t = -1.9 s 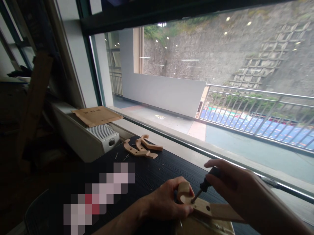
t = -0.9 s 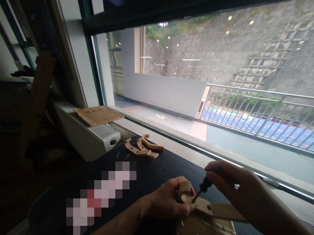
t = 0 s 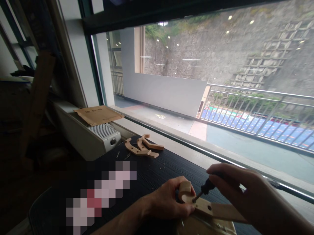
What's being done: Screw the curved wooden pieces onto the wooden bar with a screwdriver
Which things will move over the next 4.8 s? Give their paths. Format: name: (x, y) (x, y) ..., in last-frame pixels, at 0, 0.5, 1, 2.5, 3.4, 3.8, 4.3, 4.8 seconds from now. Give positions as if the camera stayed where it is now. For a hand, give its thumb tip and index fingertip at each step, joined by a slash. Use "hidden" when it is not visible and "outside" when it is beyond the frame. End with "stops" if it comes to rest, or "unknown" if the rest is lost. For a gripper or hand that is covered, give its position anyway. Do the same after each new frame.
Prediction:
black-handled screwdriver: (209, 185) (207, 187) (209, 187) (204, 184) (202, 183) (204, 183) stops
right hand: (211, 177)/(208, 178) (209, 182)/(203, 179) (210, 180)/(204, 177) (206, 178)/(202, 175) (201, 178)/(197, 175) (206, 178)/(198, 169) (207, 176)/(200, 168) (207, 173)/(202, 169)

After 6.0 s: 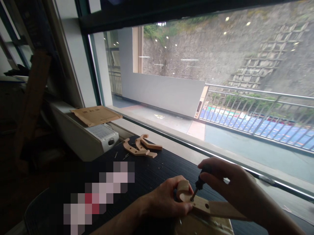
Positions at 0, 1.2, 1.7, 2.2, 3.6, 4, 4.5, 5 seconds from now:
left hand: (191, 210)/(191, 196) (191, 210)/(191, 195) (182, 206)/(187, 188) (184, 206)/(187, 194) stops
right hand: (201, 175)/(197, 171) (205, 174)/(199, 168) (205, 173)/(200, 169) (203, 174)/(201, 171) (203, 175)/(198, 172) (203, 176)/(198, 171) (204, 176)/(199, 172) (202, 175)/(203, 176)

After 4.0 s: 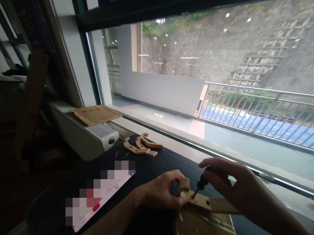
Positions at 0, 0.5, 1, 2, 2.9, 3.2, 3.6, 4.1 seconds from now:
black-handled screwdriver: (203, 181) (203, 181) (203, 181) (203, 179) (203, 181) (203, 181) (209, 178) (207, 178)
right hand: (203, 173)/(198, 168) (204, 174)/(199, 170) (202, 173)/(203, 174) (202, 168)/(202, 171) (205, 174)/(200, 171) (204, 170)/(203, 176) (211, 168)/(210, 174) (207, 170)/(202, 172)

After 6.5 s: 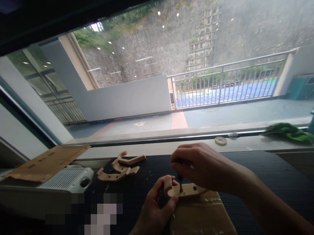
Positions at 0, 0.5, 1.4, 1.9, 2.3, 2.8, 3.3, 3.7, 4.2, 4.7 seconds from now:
black-handled screwdriver: (180, 175) (180, 175) (180, 173) (178, 177) (179, 179) (178, 183) (177, 183) (176, 180) (177, 179) (177, 182)
curved wooden hook piece: (189, 189) (189, 190) (189, 190) (188, 196) stops
left hand: (175, 196)/(174, 182) (172, 194)/(164, 171) (170, 196)/(171, 176) (171, 203)/(172, 178) stops
right hand: (175, 164)/(176, 169) (176, 166)/(176, 171) (178, 165)/(174, 166) (176, 168)/(177, 171) (178, 169)/(176, 174) (175, 174)/(174, 179) (173, 175)/(170, 176) (172, 171)/(172, 173) (172, 169)/(172, 173) (175, 172)/(176, 181)

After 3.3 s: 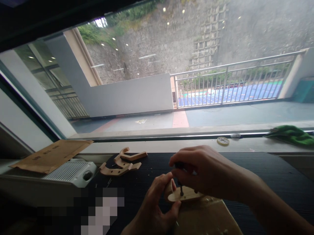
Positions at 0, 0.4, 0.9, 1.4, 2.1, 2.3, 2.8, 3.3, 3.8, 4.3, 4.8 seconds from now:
curved wooden hook piece: (189, 193) (189, 192) (189, 192) (189, 192) (190, 192) (189, 192) (189, 192) (189, 191) (189, 192) (188, 194) (178, 196)
right hand: (176, 171)/(173, 173) (175, 168)/(175, 170) (175, 166)/(175, 170) (178, 169)/(179, 177) (177, 165)/(179, 173) (177, 169)/(176, 173) (177, 164)/(178, 170) (175, 165)/(178, 172) (173, 168)/(176, 174) (177, 171)/(177, 178) (178, 185)/(169, 185)

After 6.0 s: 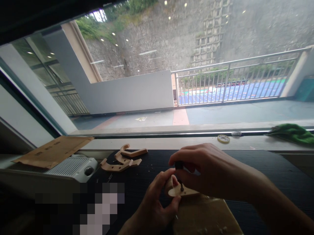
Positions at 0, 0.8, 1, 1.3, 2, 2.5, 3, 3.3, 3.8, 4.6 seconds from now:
black-handled screwdriver: (180, 172) (180, 181) (181, 173) (178, 170) (182, 162) (178, 169) (178, 168) (178, 170) (179, 170) (179, 175)
left hand: (174, 196)/(170, 172) (174, 196)/(172, 173) (174, 196)/(173, 172) (174, 196)/(171, 174) (175, 197)/(173, 173) (174, 197)/(170, 172) (174, 196)/(172, 171) (174, 197)/(171, 172) (174, 196)/(172, 171) (176, 203)/(177, 179)
right hand: (179, 172)/(176, 175) (172, 171)/(177, 177) (174, 162)/(179, 168) (172, 178)/(170, 178) (176, 165)/(179, 169) (174, 174)/(180, 177) (174, 170)/(181, 174) (173, 173)/(174, 172) (173, 164)/(179, 168) (174, 178)/(175, 180)

